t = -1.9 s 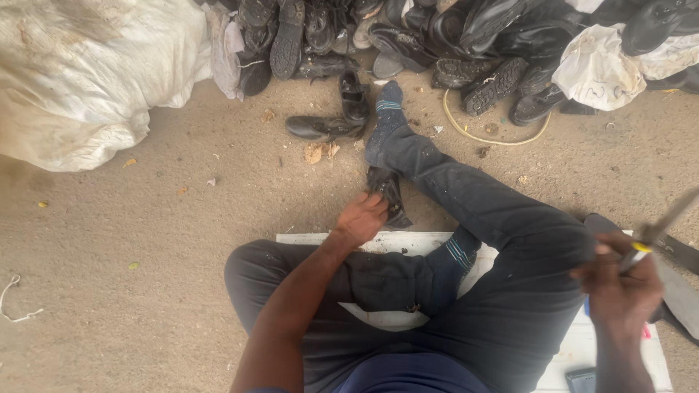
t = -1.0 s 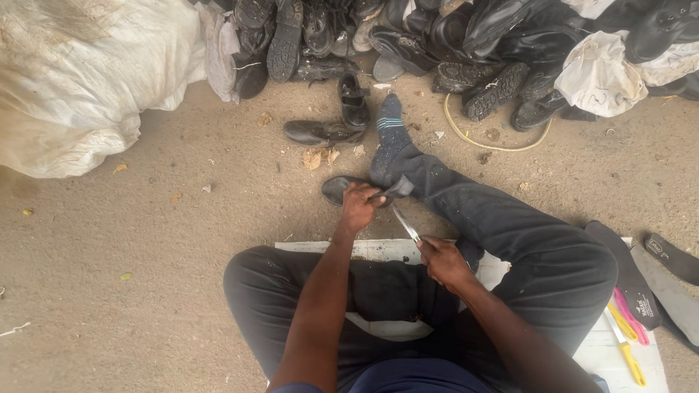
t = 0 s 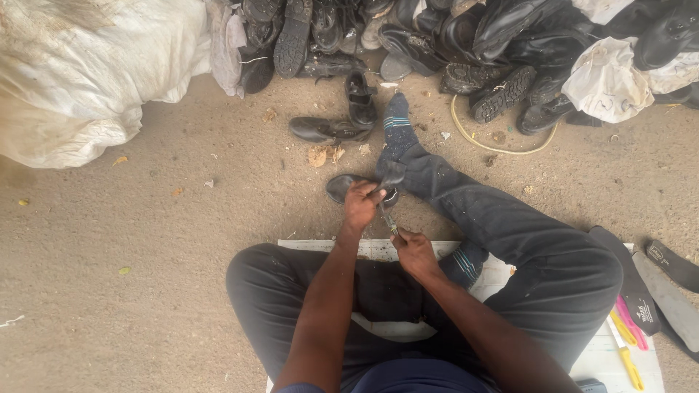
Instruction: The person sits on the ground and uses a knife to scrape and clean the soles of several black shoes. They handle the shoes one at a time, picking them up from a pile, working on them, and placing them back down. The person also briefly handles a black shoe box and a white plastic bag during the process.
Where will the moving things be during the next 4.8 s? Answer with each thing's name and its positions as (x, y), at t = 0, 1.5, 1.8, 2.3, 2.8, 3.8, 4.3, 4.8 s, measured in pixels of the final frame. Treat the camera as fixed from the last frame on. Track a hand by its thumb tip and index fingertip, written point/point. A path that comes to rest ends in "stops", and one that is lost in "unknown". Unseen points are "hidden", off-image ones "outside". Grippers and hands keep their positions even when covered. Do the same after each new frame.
knife with yellow handle: (391, 224) (390, 220) (387, 214) (393, 234) (383, 214) (377, 243) (387, 246) (383, 245)
black shoe with white-stitched sole: (356, 190) (365, 188) (364, 195) (363, 206) (364, 206) (368, 205) (377, 205) (379, 208)
left hand: (386, 192)/(385, 190) (376, 191)/(355, 187) (371, 187)/(356, 192) (363, 190)/(354, 205) (362, 189)/(354, 205) (355, 182)/(353, 200) (355, 182)/(361, 196) (359, 187)/(361, 194)
right hand: (391, 229)/(390, 231) (392, 225)/(394, 221) (390, 221)/(391, 223) (401, 243)/(400, 245) (384, 218)/(385, 217) (380, 261)/(388, 263) (384, 262)/(386, 259) (379, 255)/(386, 242)

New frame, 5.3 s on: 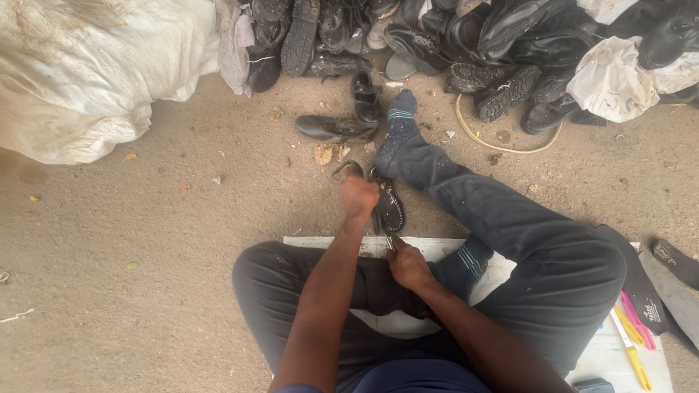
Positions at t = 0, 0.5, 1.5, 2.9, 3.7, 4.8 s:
knife with yellow handle: (389, 239) (375, 185) (413, 238) (463, 186) (440, 186) (393, 214)
black shoe with white-stitched sole: (387, 203) (374, 201) (392, 199) (259, 176) hidden hidden
worn black strap shoe: (333, 129) (333, 129) (333, 129) (333, 129) (337, 176) (360, 181)
left hand: (371, 183)/(354, 175) (363, 197)/(352, 187) (326, 221)/(306, 207) (234, 185)/(241, 177) (329, 214)/(333, 205) (350, 203)/(350, 199)
right hand: (387, 249)/(392, 241) (386, 202)/(386, 187) (427, 247)/(430, 252) (453, 211)/(455, 208) (436, 209)/(439, 204) (405, 234)/(407, 223)

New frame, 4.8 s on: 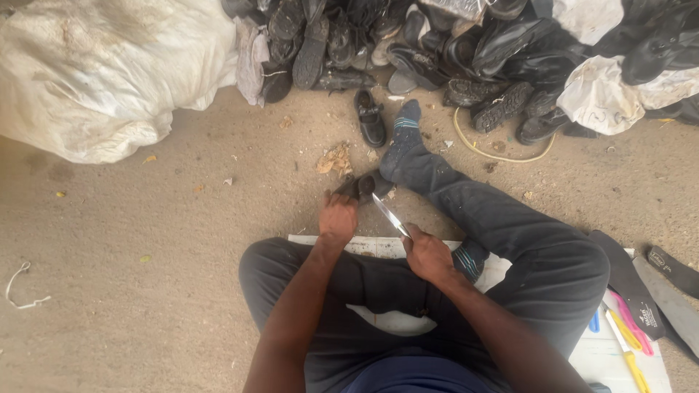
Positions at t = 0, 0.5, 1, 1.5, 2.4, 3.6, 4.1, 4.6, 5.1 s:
knife with yellow handle: (393, 219) (371, 217) (372, 222) (370, 225) (371, 250) (409, 253) (411, 235) (404, 236) (398, 228)
worn black strap shoe: (363, 188) (364, 193) (363, 194) (364, 193) (369, 203) (401, 215) (395, 215) (384, 213) (376, 208)
left hand: (352, 209)/(353, 205) (356, 214)/(357, 211) (356, 214)/(356, 208) (353, 208)/(352, 204) (362, 213)/(361, 209) (390, 238)/(400, 231) (393, 223)/(393, 218) (390, 216)/(388, 210) (386, 193)/(384, 194)
right hand: (405, 238)/(407, 228) (380, 232)/(380, 213) (386, 244)/(383, 218) (380, 243)/(381, 223) (372, 261)/(373, 261) (406, 259)/(401, 254) (415, 247)/(411, 245) (407, 249)/(408, 238) (402, 232)/(401, 221)

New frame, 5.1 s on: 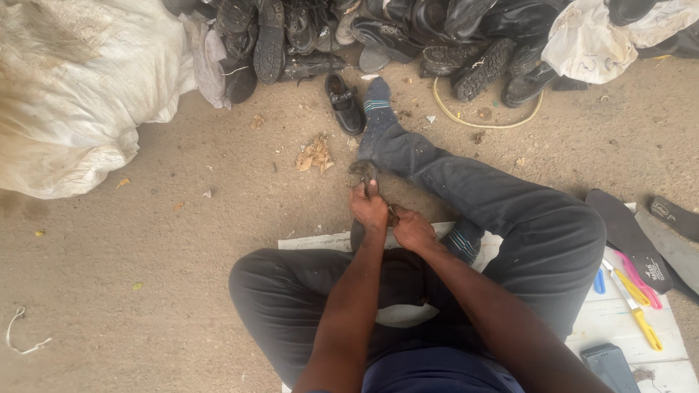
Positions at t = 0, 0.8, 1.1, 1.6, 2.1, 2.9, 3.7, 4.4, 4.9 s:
knife with yellow handle: (392, 213) (393, 221) (394, 235) (396, 252) (396, 200) (386, 198) (389, 199) (389, 204) (393, 218)
worn black strap shoe: (366, 196) (368, 211) (367, 212) (366, 209) (364, 197) stops
left hand: (374, 180)/(372, 181) (362, 183)/(364, 181) (345, 184)/(348, 179) (378, 212)/(356, 206) (370, 206)/(365, 201) stops
right hand: (396, 217)/(394, 206) (400, 233)/(398, 225) (405, 249)/(404, 236) (405, 265)/(403, 258) (405, 210)/(402, 193) (393, 207)/(394, 207) (394, 205)/(394, 193) (397, 216)/(399, 211) (398, 226)/(401, 228)

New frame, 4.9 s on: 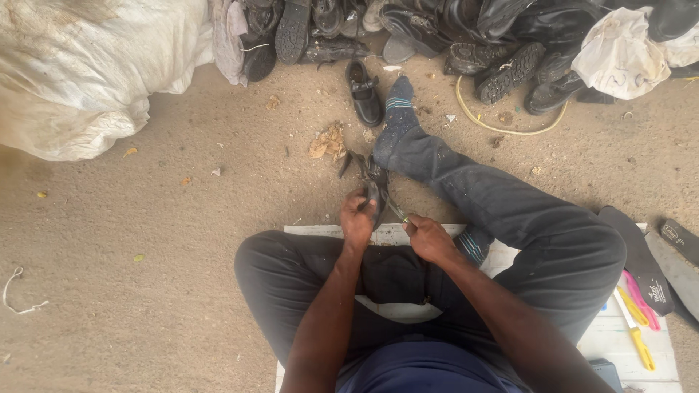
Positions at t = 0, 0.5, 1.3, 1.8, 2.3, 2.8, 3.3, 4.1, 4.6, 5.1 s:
knife with yellow handle: (400, 214) (400, 209) (398, 214) (399, 220) (401, 228) (397, 245) (406, 246) (404, 237) (388, 180) (384, 184)
worn black strap shoe: (375, 193) (374, 192) (376, 190) (377, 191) (377, 194) (379, 195) (385, 197) (392, 196) (384, 203) (382, 199)
left hand: (374, 200)/(373, 198) (379, 199)/(376, 199) (377, 200)/(373, 198) (379, 200)/(376, 199) (380, 201)/(377, 200) (382, 201)/(379, 200) (387, 202)/(387, 204) (384, 196)/(385, 193) (370, 194)/(352, 193) (375, 185)/(355, 179)
right hand: (405, 222)/(406, 225) (410, 227)/(412, 224) (399, 222)/(406, 235) (400, 226)/(401, 235) (398, 231)/(397, 229) (399, 254)/(402, 257) (410, 260)/(412, 253) (399, 250)/(409, 231) (394, 191)/(389, 173) (390, 194)/(384, 176)

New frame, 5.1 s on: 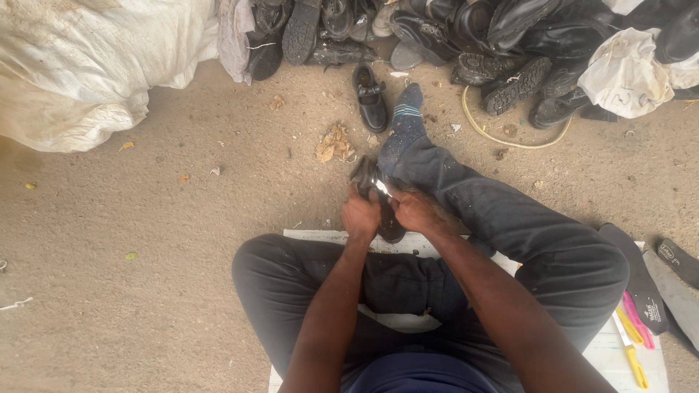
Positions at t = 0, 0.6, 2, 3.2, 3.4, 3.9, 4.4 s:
knife with yellow handle: (384, 190) (391, 195) (407, 217) (395, 202) (390, 190) (409, 184) outside
worn black strap shoe: (382, 205) (384, 204) (379, 199) (415, 200) (415, 200) (415, 200) (391, 203)
crumpled brown paper scraps: (334, 143) (334, 143) (334, 143) (334, 143) (334, 143) (362, 166) outside
left hand: (376, 191)/(356, 184) (367, 198)/(361, 196) (383, 207)/(366, 187) (395, 101)/(388, 96) (566, 135)/(563, 80) (351, 185)/(345, 181) (374, 215)/(374, 218)
right hand: (390, 201)/(385, 182) (402, 224)/(397, 204) (419, 232)/(415, 216) (406, 223)/(403, 207) (412, 224)/(408, 207) (399, 214)/(406, 200) (697, 178)/outside

